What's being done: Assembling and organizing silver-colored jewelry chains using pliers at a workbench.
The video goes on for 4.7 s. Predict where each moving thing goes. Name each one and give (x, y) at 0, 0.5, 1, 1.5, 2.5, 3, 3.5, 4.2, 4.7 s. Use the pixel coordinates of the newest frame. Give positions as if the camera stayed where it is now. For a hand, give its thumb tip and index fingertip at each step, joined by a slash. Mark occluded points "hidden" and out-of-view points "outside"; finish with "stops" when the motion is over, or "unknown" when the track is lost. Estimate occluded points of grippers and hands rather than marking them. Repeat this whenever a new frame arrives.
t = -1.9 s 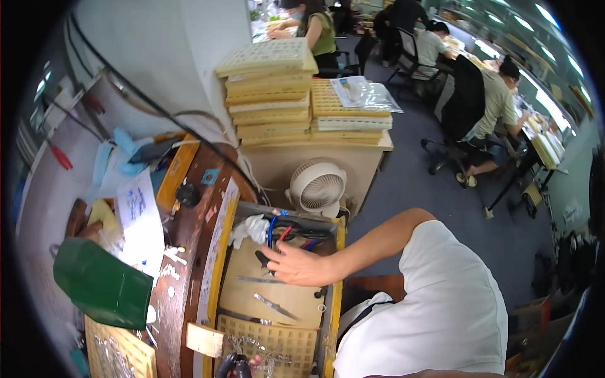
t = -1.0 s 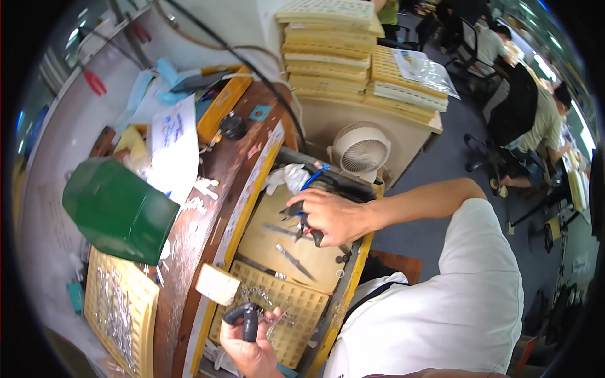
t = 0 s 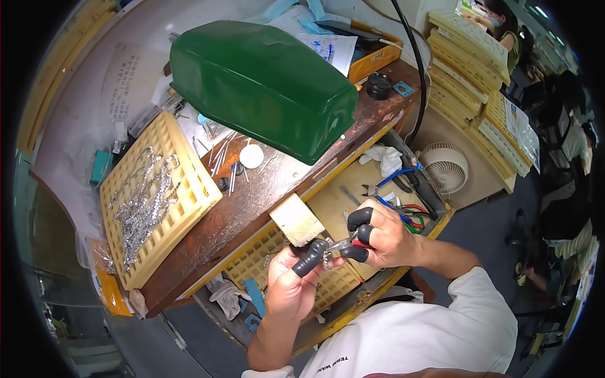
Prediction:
red-handled pliers: (350, 243) (349, 242) (350, 243) (352, 243) (371, 243) (361, 247) (355, 235) (353, 229) (345, 262)
left hand: (313, 254)/(320, 240) (314, 253)/(323, 238) (317, 252)/(320, 239) (319, 250)/(322, 241) (321, 252)/(320, 239) (321, 252)/(317, 237) (323, 250)/(317, 238) (324, 251)/(320, 237) (311, 262)/(304, 251)
right hand: (347, 252)/(365, 240) (348, 253)/(367, 240) (349, 252)/(373, 243) (362, 253)/(374, 245) (356, 249)/(374, 244) (341, 255)/(358, 254) (341, 251)/(343, 245) (340, 252)/(338, 242) (337, 272)/(343, 265)

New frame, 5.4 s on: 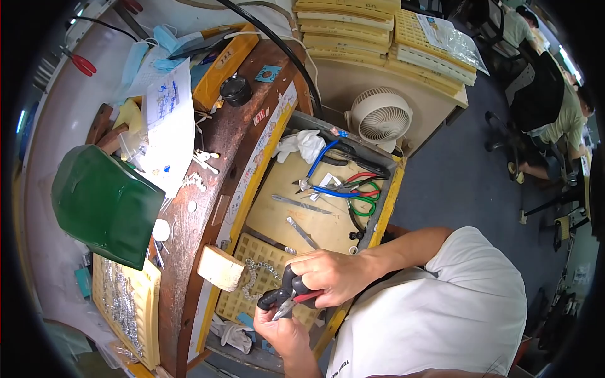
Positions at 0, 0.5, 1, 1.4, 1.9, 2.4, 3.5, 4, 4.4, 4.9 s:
red-handled pliers: (298, 301) (310, 287) (319, 283) (349, 196) (349, 189) stops
silver chain: hidden hidden hidden hidden hidden (314, 289) (281, 305) (276, 328) (267, 347) (257, 346)
left hand: (285, 300)/(277, 295) (283, 298)/(276, 291) (283, 295)/(275, 289) (300, 292)/(289, 290) (310, 295)/(302, 290) (311, 298)/(306, 294) (278, 314)/(271, 313) (237, 336)/(230, 330) outside/(212, 376) (259, 337)/(249, 324)
right hand: (311, 297)/(314, 289) (318, 288)/(321, 281) (320, 285)/(320, 278) (349, 217)/(345, 208) (316, 281)/(314, 277) (320, 284)/(314, 282) (327, 259)/(325, 256) (326, 315)/(310, 323) (318, 331)/(309, 333) (259, 374)/(245, 375)

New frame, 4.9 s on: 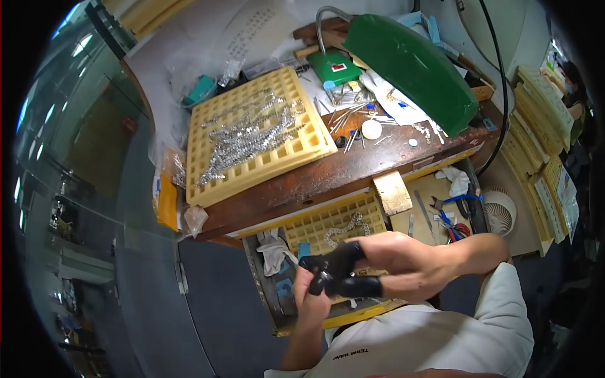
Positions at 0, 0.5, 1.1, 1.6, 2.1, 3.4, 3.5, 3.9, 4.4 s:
silver chain: (323, 274) (280, 213) (274, 136) (292, 124) stops
white paper sheet with blue writing: (406, 106) (406, 106) (406, 106) (406, 106) (456, 72) hidden hidden hidden (454, 71)
small clear bag of gold-colored parts: hidden hidden hidden hidden hidden (390, 92) (390, 92) (368, 78) (349, 147)
left hand: (322, 270)/(325, 254) (230, 243)/(235, 226) (223, 226)/(223, 208) (357, 279)/(360, 271) (364, 277)/(365, 269) (365, 288)/(373, 273) (367, 288)/(374, 273) (328, 277)/(328, 259) (283, 208)/(280, 210)
right hand: (359, 289)/(336, 283) (341, 198)/(320, 202) (336, 185)/(339, 173) (384, 282)/(389, 276) (456, 121)/(454, 105) (428, 128)/(409, 108) (411, 109)/(397, 92) (403, 111)/(390, 89) (384, 162)/(358, 132)

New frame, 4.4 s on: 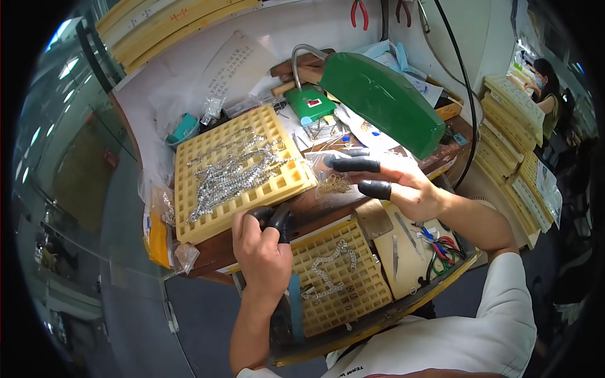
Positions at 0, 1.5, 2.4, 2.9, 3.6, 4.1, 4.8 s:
small clear bag of gold-colored parts: (333, 180) (403, 274) (412, 287) (410, 296) (414, 296) (411, 298) (409, 302)
small clear zip bag: (186, 256) (353, 311) (389, 303) (390, 301) (393, 300) (393, 300) (390, 290)
left hand: (274, 242)/(271, 244) (339, 311)/(330, 316) (381, 297)/(388, 281) (392, 286)/(393, 281) (394, 285)/(385, 296) stops
right hand: (365, 190)/(340, 165) (406, 273)/(400, 264) (403, 291)/(397, 284) (406, 292)/(402, 283) (410, 288)/(406, 281) (407, 289)/(402, 283) (409, 282)/(409, 267)

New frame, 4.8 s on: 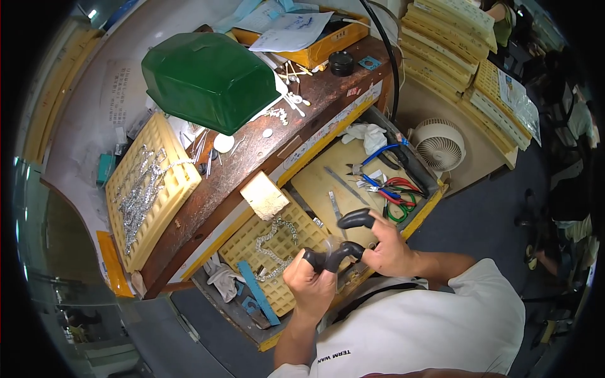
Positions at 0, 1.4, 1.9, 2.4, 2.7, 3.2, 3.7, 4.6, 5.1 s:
small clear zip bag: (333, 259) (340, 262) (341, 264) (339, 265) (338, 266) (340, 269) stops
left hand: (336, 253)/(324, 267) (338, 254)/(334, 248) (335, 256)/(334, 252) (329, 258)/(330, 253) (329, 258)/(331, 251) (329, 256)/(329, 252) (330, 258)/(331, 252) (334, 263)/(331, 262) (336, 265)/(336, 258)
right hand: (353, 245)/(346, 230) (364, 248)/(344, 243) (363, 250)/(353, 249) (355, 253)/(348, 250) (349, 258)/(358, 254) (350, 258)/(348, 260) (352, 265)/(346, 263) (349, 267)/(365, 260) (351, 265)/(347, 257)

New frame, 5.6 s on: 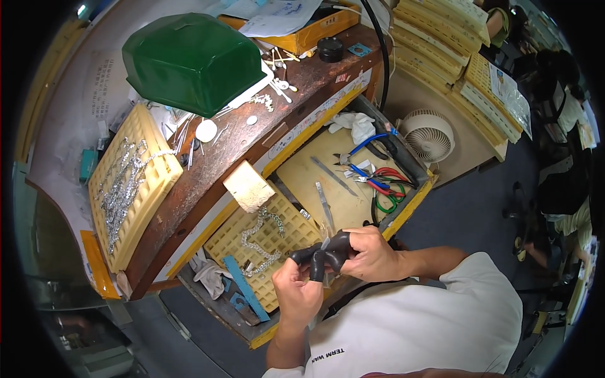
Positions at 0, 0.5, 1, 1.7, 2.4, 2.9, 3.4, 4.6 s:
small clear zip bag: (330, 264) (328, 261) (326, 269) (322, 273) (339, 269) (339, 274) (329, 263) (326, 263)
left hand: (321, 258)/(320, 253) (321, 260)/(314, 249) (319, 258)/(316, 249) (309, 256)/(303, 253) (318, 286)/(310, 276) (331, 286)/(325, 284) (331, 283)/(325, 283) (325, 280)/(320, 281)
right hand: (339, 261)/(330, 253) (332, 257)/(332, 246) (338, 259)/(343, 253) (336, 252)/(331, 231) (362, 270)/(362, 261) (364, 273)/(365, 264) (355, 270)/(357, 252) (357, 263)/(358, 250)

